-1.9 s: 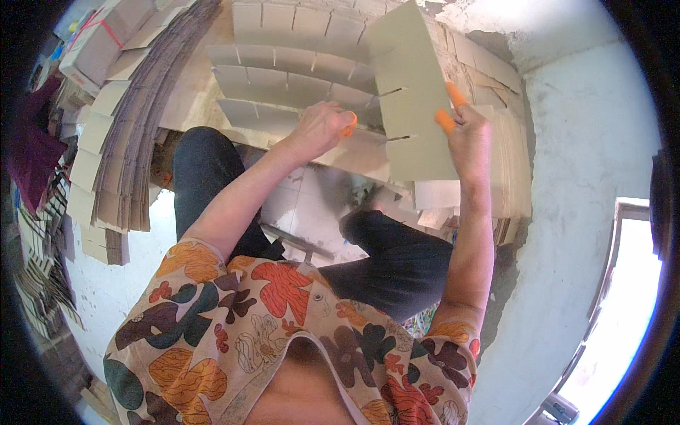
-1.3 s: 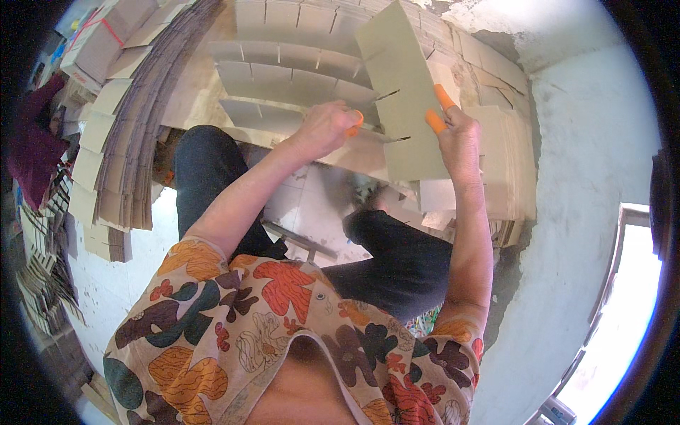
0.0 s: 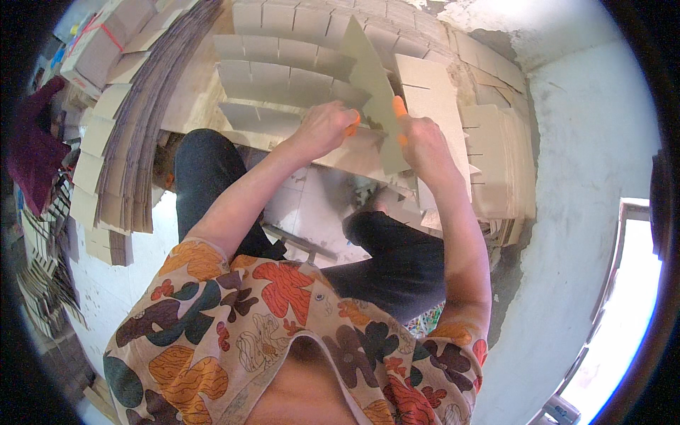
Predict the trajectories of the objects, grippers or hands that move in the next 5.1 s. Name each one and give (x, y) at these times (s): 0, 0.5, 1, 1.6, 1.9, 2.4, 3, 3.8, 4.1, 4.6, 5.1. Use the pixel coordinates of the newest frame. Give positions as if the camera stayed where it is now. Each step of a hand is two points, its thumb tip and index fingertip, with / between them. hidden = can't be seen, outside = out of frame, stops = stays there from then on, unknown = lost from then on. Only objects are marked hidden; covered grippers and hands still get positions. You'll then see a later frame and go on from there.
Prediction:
cardboard divider grid: (319, 91) (322, 95) (323, 95) (324, 93) (313, 91) (307, 90) (303, 86) (325, 89) (327, 88) (319, 95) (292, 84)
short slotted cardboard strip: (433, 112) (433, 112) (435, 131) (479, 113) (400, 77) (361, 80) (342, 81) (340, 106) stops
short slotted cardboard strip: hidden hidden hidden (425, 129) (425, 129) (425, 129) (425, 129) (439, 130) (443, 131) (487, 95) (334, 61)
left hand: (351, 130)/(348, 124) (347, 129)/(345, 124) (349, 133)/(343, 119) (332, 126)/(326, 107) (317, 125)/(312, 114) (319, 122)/(314, 119) (321, 120)/(318, 116) (334, 141)/(358, 106) (328, 134)/(338, 95) (280, 119)/(279, 111) (282, 117)/(280, 111)
right hand: (407, 136)/(403, 123) (400, 142)/(393, 131) (452, 140)/(463, 131) (514, 135)/(512, 129) (444, 94)/(458, 67) (396, 80)/(399, 52) (367, 78)/(365, 62) (461, 148)/(475, 143) (463, 149)/(466, 146) (515, 130)/(517, 119) (360, 66)/(367, 39)

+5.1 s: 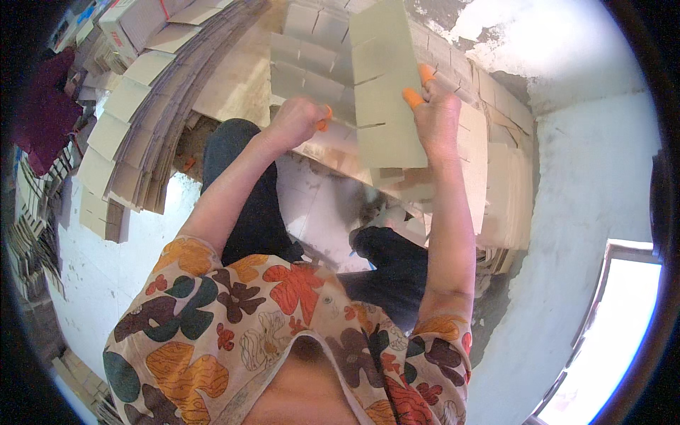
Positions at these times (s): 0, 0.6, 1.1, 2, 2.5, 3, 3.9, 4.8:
cardboard divider grid: (338, 96) (346, 97) (356, 100) (377, 120) (377, 121) (347, 109) (339, 104) (345, 101)
short slotted cardboard strip: (387, 85) (360, 89) (352, 95) (349, 108) (349, 108) (349, 108) hidden hidden
short slotted cardboard strip: (472, 154) (472, 154) (472, 154) (467, 164) (484, 173) (416, 109) (326, 73) (312, 81)
left hand: (322, 125)/(322, 119) (325, 118)/(326, 116) (327, 121)/(329, 115) (319, 131)/(323, 112) (320, 131)/(320, 113) (298, 120)/(298, 105) (302, 117)/(301, 111) (305, 113)/(305, 108)
right hand: (409, 94)/(420, 72) (369, 90)/(372, 70) (367, 125)/(366, 108) (473, 178)/(482, 176) (505, 182)/(504, 184) (446, 105)/(460, 87) (352, 59)/(356, 47) (328, 74)/(333, 60)

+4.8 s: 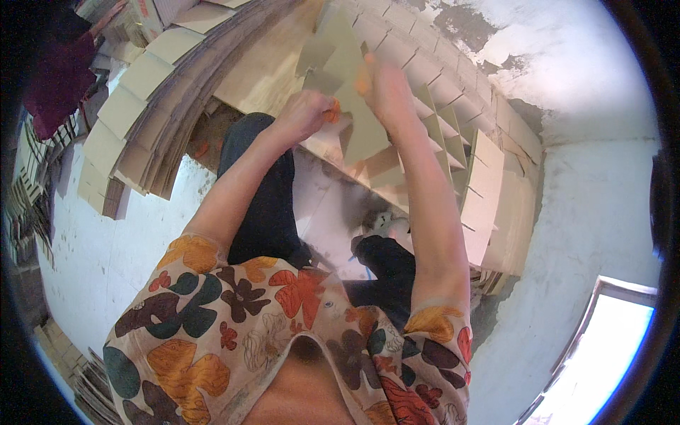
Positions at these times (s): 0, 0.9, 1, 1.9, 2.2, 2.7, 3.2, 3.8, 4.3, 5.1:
cardboard divider grid: (382, 117) (384, 129) (385, 129) (380, 126) (392, 123) outside (162, 48) (187, 20) stops
short slotted cardboard strip: (354, 90) (344, 110) hidden hidden hidden hidden hidden hidden hidden hidden
short slotted cardboard strip: (483, 193) (483, 193) (483, 193) (482, 189) (532, 221) (502, 211) (513, 211) (466, 151) (509, 139) (528, 142)
left hand: (332, 117)/(332, 112) (341, 134)/(368, 97) (346, 134)/(380, 94) (362, 105)/(375, 90) (359, 107)/(364, 94) (198, 28)/(197, 4) (169, 51)/(164, 44) (406, 116)/(406, 114) (448, 103)/(439, 92) (455, 110)/(457, 111)
right hand: (362, 82)/(368, 69) (425, 108)/(443, 105) (424, 118)/(441, 117) (491, 201)/(495, 201) (538, 232)/(542, 234) (509, 221)/(512, 224) (527, 222)/(529, 221) (474, 161)/(475, 144) (484, 171)/(509, 161) (502, 173)/(530, 168)

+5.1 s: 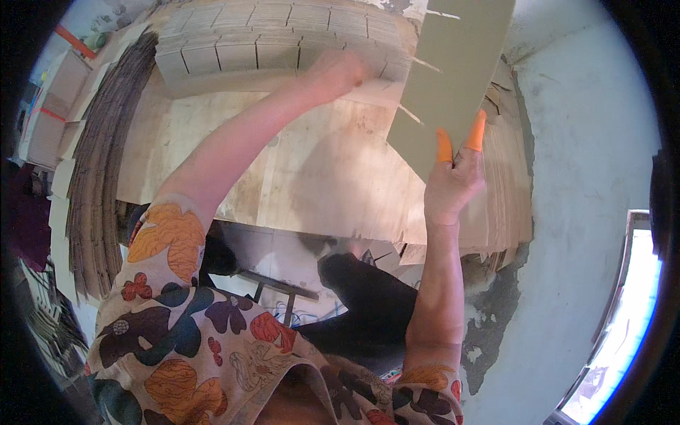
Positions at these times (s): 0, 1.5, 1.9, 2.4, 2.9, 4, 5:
short slotted cardboard strip: (452, 74) (426, 78) (425, 78) (421, 81) (412, 85) (408, 93) (405, 96)
long slotted cardboard strip: (282, 64) (325, 157) (320, 160) (322, 163) (320, 166) (320, 167) (319, 174)
long slotted cardboard strip: hidden (277, 64) (288, 80) (295, 87) (299, 108) (296, 206) (296, 206)
left hand: (350, 78)/(355, 77) (349, 61)/(354, 47) (355, 70)/(359, 65) (368, 76)/(368, 74) (367, 82)/(366, 81) (350, 60)/(353, 46) (359, 51)/(362, 48)
right hand: (441, 136)/(481, 113) (413, 157)/(448, 118) (414, 159)/(447, 116) (415, 160)/(442, 118) (418, 164)/(434, 118) (409, 173)/(422, 131) (412, 176)/(423, 131)

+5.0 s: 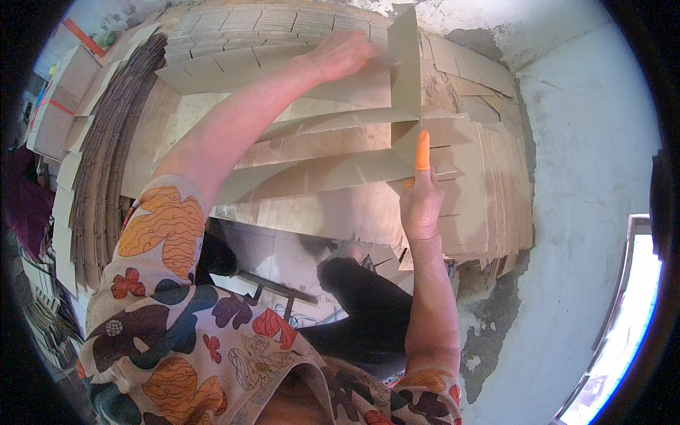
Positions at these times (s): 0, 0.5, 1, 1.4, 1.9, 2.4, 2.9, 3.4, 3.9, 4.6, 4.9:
short slotted cardboard strip: (406, 101) (416, 114) (422, 160) (421, 178) (404, 172) (393, 192) (388, 201) stops
long slotted cardboard strip: (319, 173) (316, 193) (291, 251) (292, 259) (287, 236) (289, 229) (288, 235) (288, 235) (277, 223) (268, 211) (269, 209)
long slotted cardboard strip: (282, 69) (289, 77) (290, 87) (289, 102) (272, 115) (278, 128) (276, 123) stops
short slotted cardboard strip: hidden hidden hidden hidden hidden hidden (472, 183) (474, 179) (561, 167) (392, 178) (382, 182)
left hand: (362, 58)/(365, 54) (374, 61)/(375, 58) (375, 71)/(376, 71) (367, 95)/(366, 88) (357, 106)/(358, 99) (334, 135)/(335, 113) (249, 133)/(248, 98) (248, 184)/(244, 155) (291, 214)/(288, 184) (300, 212)/(298, 204) (301, 212)/(299, 201)
right hand: (412, 181)/(424, 136) (423, 193)/(434, 143) (427, 230)/(437, 180) (417, 231)/(435, 184) (408, 225)/(412, 195) (414, 220)/(414, 203) (466, 214)/(495, 202) (484, 216)/(499, 217) (541, 224)/(548, 225) (437, 218)/(452, 189) (421, 212)/(430, 197)

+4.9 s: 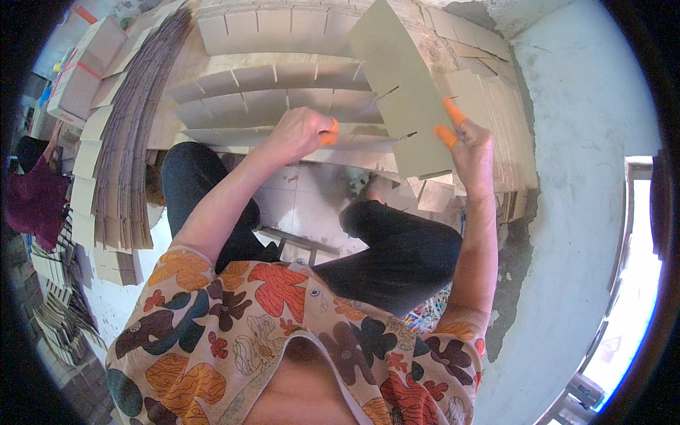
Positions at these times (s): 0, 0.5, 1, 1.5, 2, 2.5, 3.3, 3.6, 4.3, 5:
long slotted cardboard strip: (303, 140) (308, 142) (308, 142) (308, 142) (308, 142) (301, 141) (305, 139) (304, 137) (321, 141) (300, 135)
short slotted cardboard strip: (406, 93) (399, 89) (377, 106) (376, 99) (376, 99) (376, 99) (376, 99) (376, 99) (376, 99) hidden
short slotted cardboard strip: hidden hidden hidden (470, 122) (485, 117) (378, 82) (342, 102) (338, 111) (338, 111) hidden
short slotted cardboard strip: hidden hidden hidden hidden hidden hidden (469, 125) (469, 125) (481, 125) (321, 73)
left hand: (332, 140)/(330, 132) (327, 70)/(327, 55) (322, 72)/(324, 60) (308, 70)/(303, 48) (283, 102)/(273, 80) (317, 142)/(310, 132) (324, 139)/(320, 132) (323, 144)/(318, 127) (286, 132)/(277, 104) (283, 134)/(279, 131)
right hand: (438, 130)/(443, 117) (437, 132)/(440, 105) (400, 140)/(397, 123) (476, 148)/(505, 136) (502, 151)/(516, 146) (426, 117)/(432, 90) (367, 131)/(368, 120) (388, 125)/(393, 110) (492, 162)/(510, 159) (375, 112)/(385, 58)

